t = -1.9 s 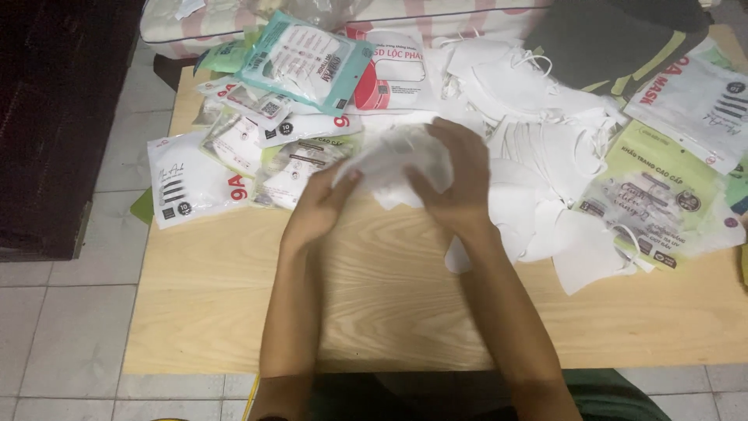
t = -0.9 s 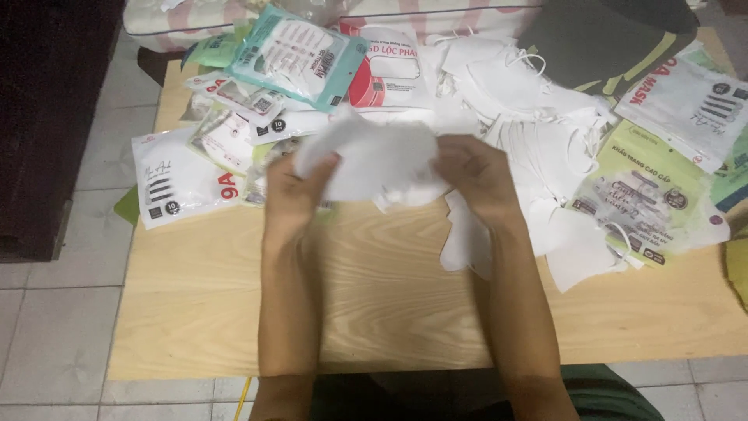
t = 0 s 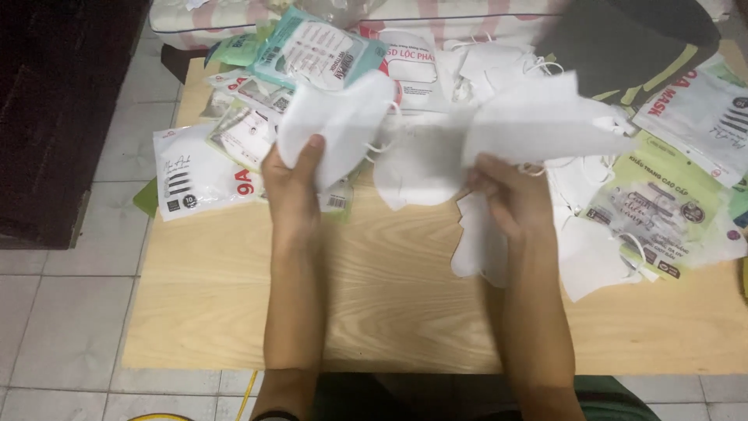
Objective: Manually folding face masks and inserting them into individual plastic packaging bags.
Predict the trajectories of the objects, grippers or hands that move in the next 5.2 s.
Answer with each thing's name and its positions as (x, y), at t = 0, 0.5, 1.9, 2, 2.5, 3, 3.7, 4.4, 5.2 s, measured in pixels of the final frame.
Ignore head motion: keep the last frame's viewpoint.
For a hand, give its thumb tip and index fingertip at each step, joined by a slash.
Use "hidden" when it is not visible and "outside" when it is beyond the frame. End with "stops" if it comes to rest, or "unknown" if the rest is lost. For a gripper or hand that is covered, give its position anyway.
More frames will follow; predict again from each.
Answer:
stack of white face masks: (335, 126) (392, 157) (330, 127) (329, 127) (327, 128) (371, 147) (414, 147) (320, 114) (330, 120)
white face mask: (540, 123) (424, 151) hidden hidden hidden hidden hidden hidden hidden
white face mask: hidden hidden (424, 165) (424, 165) (457, 140) (401, 150) hidden hidden hidden
white face mask: hidden hidden hidden hidden hidden hidden hidden (435, 160) (455, 155)
left hand: (311, 140)/(311, 138) (353, 140)/(374, 141) (293, 137)/(299, 139) (292, 135)/(298, 138) (292, 137)/(301, 139) (353, 148)/(360, 148) (371, 154)/(385, 149) (285, 132)/(290, 124) (295, 137)/(303, 134)
right hand: (483, 162)/(487, 159) (389, 202)/(406, 180) (436, 188)/(457, 164) (441, 188)/(457, 168) (488, 156)/(492, 159) (396, 189)/(405, 177) (397, 174)/(407, 178) (444, 182)/(476, 160) (484, 165)/(488, 160)

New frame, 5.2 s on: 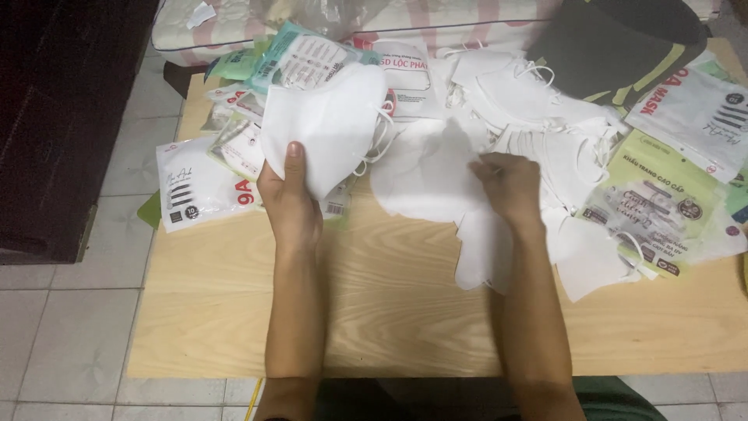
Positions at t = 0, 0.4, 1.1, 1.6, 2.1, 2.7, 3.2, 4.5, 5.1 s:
stack of white face masks: (324, 126) (361, 146) (400, 152) (377, 148) (334, 136) (334, 139) (335, 139) (376, 155) (409, 159)
white face mask: (450, 158) (450, 145) (420, 155) hidden hidden hidden hidden hidden hidden
white face mask: hidden hidden hidden hidden (439, 168) (483, 158) (501, 157) (421, 151) (416, 157)
left hand: (290, 143)/(298, 140) (337, 148)/(341, 142) (365, 164)/(372, 145) (343, 154)/(346, 154) (306, 146)/(306, 143) (305, 149)/(306, 147) (305, 149)/(307, 146) (356, 159)/(360, 153) (339, 149)/(370, 145)
right hand: (479, 167)/(482, 161) (479, 169)/(509, 166) (427, 173)/(446, 180) (443, 155)/(454, 159) (450, 188)/(467, 169) (500, 174)/(508, 160) (515, 173)/(543, 144) (414, 170)/(430, 150) (399, 179)/(416, 159)

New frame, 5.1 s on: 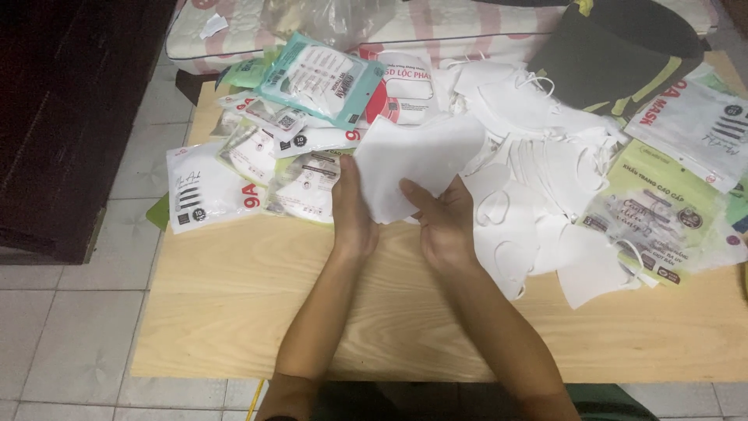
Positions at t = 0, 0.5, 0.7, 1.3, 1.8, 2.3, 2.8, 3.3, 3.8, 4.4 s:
stack of white face masks: (411, 164) (378, 165) (395, 179) (403, 204) (384, 263) (378, 235) (376, 243) (375, 251) stops
white face mask: hidden hidden hidden hidden (448, 190) (455, 193) (456, 205) (371, 252) hidden hidden
left hand: (344, 154)/(373, 150) (353, 162)/(352, 163) (372, 171)/(367, 172) (387, 211)/(398, 195) (381, 265)/(386, 250) (360, 244)/(355, 228) (358, 249)/(354, 230) (342, 240)/(360, 232) (368, 251)/(371, 243) (373, 258)/(375, 244)
right hand: (402, 183)/(419, 164) (409, 181)/(430, 175) (417, 175)/(436, 151) (429, 208)/(432, 189) (392, 266)/(401, 246) (464, 201)/(467, 165) (493, 203)/(500, 184) (384, 246)/(392, 234) (374, 252)/(383, 222) (388, 256)/(390, 241)

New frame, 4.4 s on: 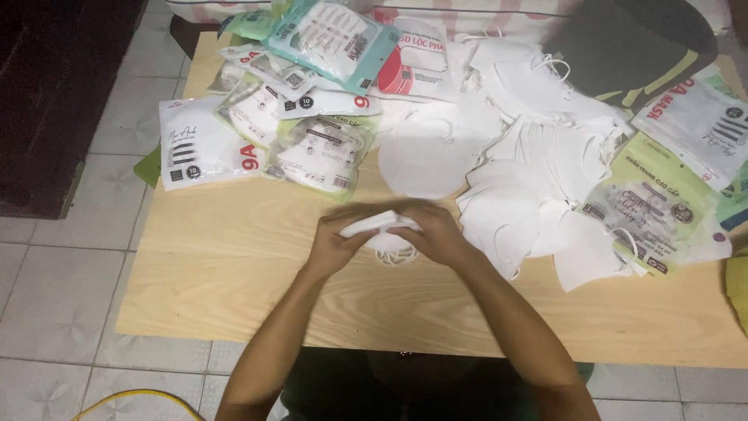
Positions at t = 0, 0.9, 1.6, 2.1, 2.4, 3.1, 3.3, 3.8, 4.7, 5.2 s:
stack of white face masks: (381, 226) (379, 209) (408, 198) (402, 186) (388, 185) (397, 208) (396, 205) (401, 190) (397, 185) (391, 195)
white face mask: (427, 158) (509, 102) (416, 194) hidden hidden hidden hidden hidden hidden hidden
white face mask: hidden hidden (432, 141) (432, 141) (432, 141) (432, 141) (432, 141) (458, 111) (399, 181) hidden
left hand: (375, 230)/(378, 216) (361, 214)/(360, 203) (365, 184)/(379, 181) (383, 188)/(383, 179) (371, 187)/(371, 178) (394, 204)/(397, 190) (394, 209)/(395, 197) (384, 193)/(381, 184) (356, 177)/(371, 177) (395, 198)/(394, 180)
right hand: (392, 229)/(394, 215) (485, 125)/(496, 125) (398, 213)/(412, 200) (393, 217)/(407, 225) (419, 209)/(424, 216) (410, 215)/(416, 195) (412, 214)/(421, 190) (473, 138)/(487, 126) (388, 206)/(393, 203) (387, 209)/(405, 168)

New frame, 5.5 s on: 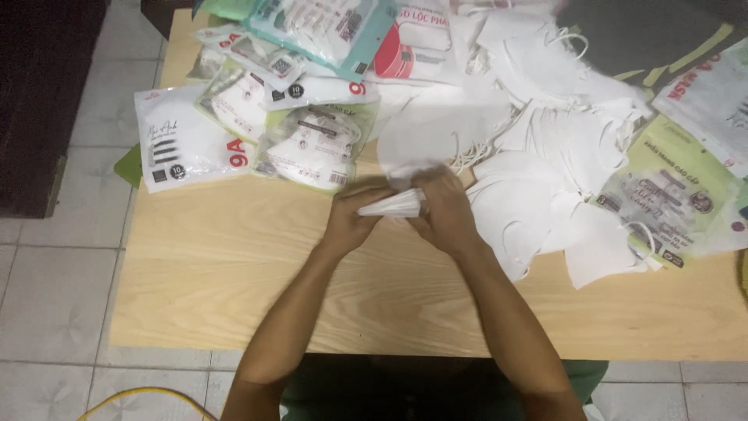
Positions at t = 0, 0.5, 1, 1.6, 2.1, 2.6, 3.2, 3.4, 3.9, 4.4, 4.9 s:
stack of white face masks: (393, 205) (393, 198) (393, 199) (393, 192) (396, 182) (393, 155) (393, 193) (392, 217) (388, 228) (397, 231) (386, 235)
left hand: (389, 204)/(396, 185) (389, 206)/(396, 187) (389, 204)/(397, 188) (384, 202)/(381, 185) (336, 113)/(355, 138) (350, 109)/(341, 76) (402, 145)/(388, 153) (415, 174)/(400, 175) (405, 178)/(391, 174) (413, 208)/(405, 189) (396, 208)/(393, 188)
right hand: (401, 211)/(410, 179) (399, 204)/(412, 181) (418, 201)/(411, 179) (408, 201)/(420, 182) (399, 188)/(406, 158) (410, 174)/(420, 164) (383, 242)/(401, 214) (403, 250)/(411, 225) (447, 207)/(442, 199) (398, 287)/(407, 240) (416, 247)/(429, 230)

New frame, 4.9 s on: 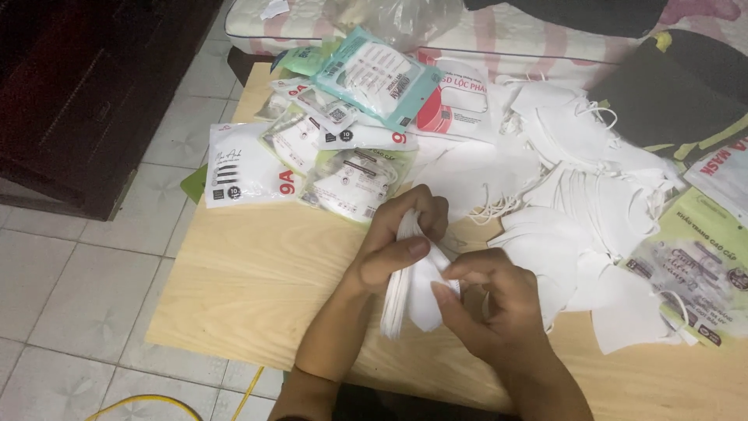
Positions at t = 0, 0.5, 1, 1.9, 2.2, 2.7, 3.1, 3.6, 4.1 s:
left hand: (423, 252)/(421, 234) (432, 258)/(429, 235) (431, 261)/(427, 239) (432, 264)/(432, 240) (432, 268)/(430, 242) (429, 271)/(431, 243) (426, 265)/(429, 240) (434, 266)/(433, 238) (427, 269)/(431, 243)
right hand: (438, 292)/(451, 276) (437, 309)/(430, 287) (432, 308)/(433, 290) (433, 325)/(430, 294) (424, 332)/(431, 299) (441, 299)/(461, 293) (447, 302)/(443, 293) (413, 340)/(436, 300) (433, 320)/(436, 297)

